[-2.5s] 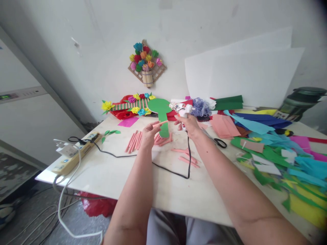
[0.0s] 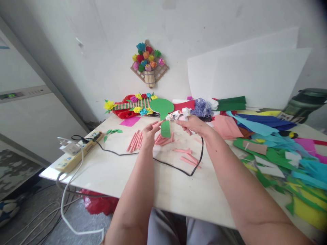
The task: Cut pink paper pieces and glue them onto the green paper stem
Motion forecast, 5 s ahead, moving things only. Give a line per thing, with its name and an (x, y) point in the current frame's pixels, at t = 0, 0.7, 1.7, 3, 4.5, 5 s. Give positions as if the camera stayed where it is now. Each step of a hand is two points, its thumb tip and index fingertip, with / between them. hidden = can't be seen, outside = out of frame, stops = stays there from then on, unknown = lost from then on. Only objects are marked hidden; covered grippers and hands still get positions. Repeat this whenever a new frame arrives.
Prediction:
white hot glue gun: (180, 115) (180, 115) (180, 115) (178, 116) (186, 127) (194, 133)
left hand: (160, 124)/(158, 122) (160, 125)/(158, 122) (160, 124)/(158, 122) (161, 124)/(159, 122) (159, 125)/(158, 123) (160, 124)/(159, 129)
right hand: (174, 121)/(183, 126) (173, 122)/(183, 125) (173, 122)/(182, 125) (172, 122)/(181, 127) (190, 131)/(189, 127) (184, 126)/(184, 123)

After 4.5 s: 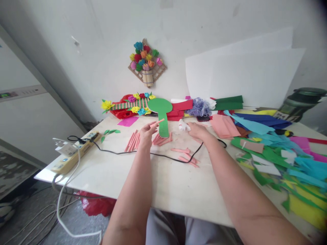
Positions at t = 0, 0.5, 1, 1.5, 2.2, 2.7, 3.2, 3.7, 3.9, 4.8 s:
white hot glue gun: (184, 127) (191, 132) stops
green paper cutout with round top and stem: (162, 113) (162, 113) (162, 113) (159, 111) (166, 95) (163, 96) stops
right hand: (188, 131)/(187, 127) (182, 126)/(183, 122) (164, 125)/(167, 123) (159, 124)/(163, 124) (164, 116)/(167, 118) (164, 118)/(165, 118) stops

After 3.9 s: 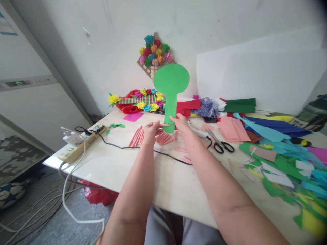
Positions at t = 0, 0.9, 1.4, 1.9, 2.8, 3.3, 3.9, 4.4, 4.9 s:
left hand: (161, 120)/(159, 124) (161, 120)/(158, 124) (159, 118)/(159, 124) (149, 116)/(157, 122) (161, 119)/(161, 123) (161, 119)/(160, 123) (161, 119)/(159, 123) (164, 120)/(162, 123) (166, 125)/(164, 125)

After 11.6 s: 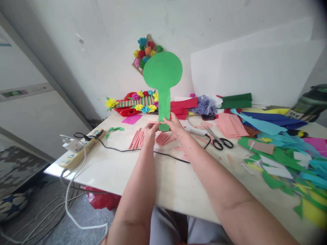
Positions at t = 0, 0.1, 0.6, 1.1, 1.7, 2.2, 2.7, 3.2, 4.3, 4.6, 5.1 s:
green paper cutout with round top and stem: (164, 87) (165, 87) (170, 84) (170, 79) (167, 80) (168, 82) (165, 93) (174, 104) (183, 87) (182, 88) (180, 89)
pink rolled paper stick: (158, 122) (159, 122) (159, 119) (164, 119) (162, 119) (161, 120) (159, 120) (162, 122) (166, 119) stops
left hand: (158, 123)/(158, 124) (156, 122)/(157, 124) (143, 123)/(153, 126) (149, 123)/(154, 125) (167, 125)/(167, 124) (167, 124)/(167, 125) (165, 124)/(164, 126) (166, 126)/(165, 129) (169, 125)/(169, 124) (169, 125)/(169, 125) (161, 119)/(164, 123)
right hand: (162, 118)/(165, 111) (163, 117)/(166, 111) (165, 116)/(168, 110) (169, 114)/(172, 109) (168, 115)/(169, 109) (172, 110)/(171, 110) (185, 106)/(185, 108) (189, 103)/(189, 108) (171, 111)/(171, 114) stops

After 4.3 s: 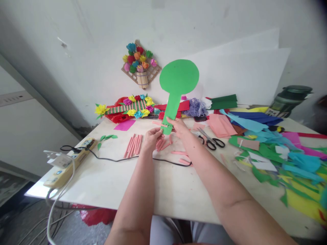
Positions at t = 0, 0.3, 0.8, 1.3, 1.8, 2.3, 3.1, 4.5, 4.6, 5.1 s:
green paper cutout with round top and stem: (175, 93) (174, 94) (172, 94) (170, 98) (169, 97) (168, 97) (168, 112) stops
pink rolled paper stick: (180, 153) (180, 153) (180, 153) (180, 153) (180, 153) (180, 153) (180, 153) (179, 151) (179, 151) (173, 136)
left hand: (164, 131)/(163, 129) (164, 131)/(164, 130) (156, 125)/(159, 128) (156, 126)/(157, 126) (157, 127)/(156, 130) (156, 126)/(155, 128) (162, 130)/(161, 132) (181, 155)/(182, 151) (181, 155)/(181, 152) (174, 137)/(173, 137)
right hand: (165, 116)/(166, 119) (165, 118)/(165, 120) (165, 117)/(165, 121) (164, 120)/(164, 122) (163, 121)/(163, 121) (163, 121)/(163, 122) (177, 115)/(177, 118) stops

